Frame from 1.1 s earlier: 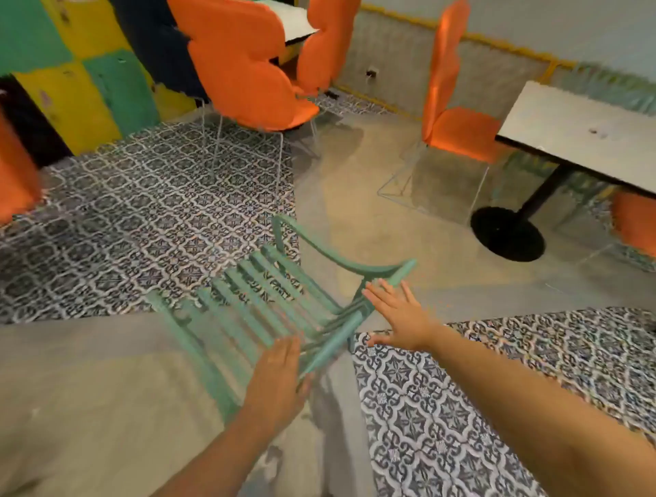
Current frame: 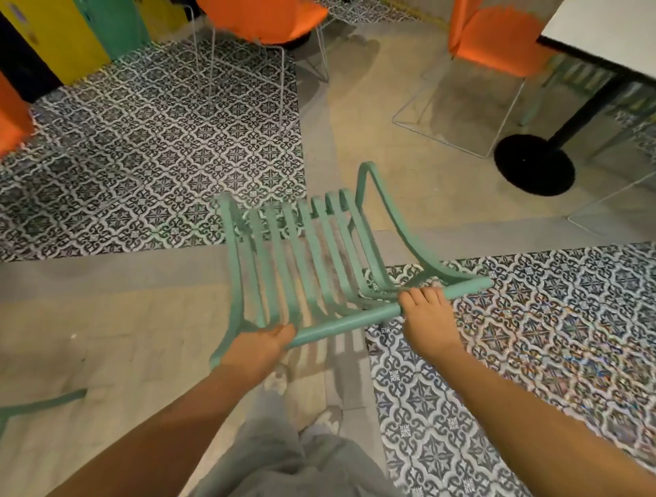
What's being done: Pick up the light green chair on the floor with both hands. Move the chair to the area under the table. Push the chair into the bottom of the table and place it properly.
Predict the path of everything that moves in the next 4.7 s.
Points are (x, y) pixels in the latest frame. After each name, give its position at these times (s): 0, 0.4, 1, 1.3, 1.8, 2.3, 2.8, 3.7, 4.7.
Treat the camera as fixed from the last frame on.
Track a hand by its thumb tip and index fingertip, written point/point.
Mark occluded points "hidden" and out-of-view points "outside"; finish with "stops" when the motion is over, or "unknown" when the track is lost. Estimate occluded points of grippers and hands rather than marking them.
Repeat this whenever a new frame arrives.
light green slatted chair: (316, 275) (397, 317) (460, 293) (498, 256) (580, 195) (634, 129) outside outside outside
left hand: (267, 376)/(282, 343) (279, 355)/(300, 337) (360, 303)/(368, 292) (399, 257)/(407, 250) (482, 206)/(509, 195) (562, 142)/(576, 137) (602, 103)/(607, 102) (607, 97)/(611, 96) (624, 100)/(633, 93)
right hand: (414, 320)/(405, 305) (420, 444)/(428, 411) (482, 404)/(487, 387) (517, 345)/(520, 330) (593, 275)/(597, 251) outside outside outside outside

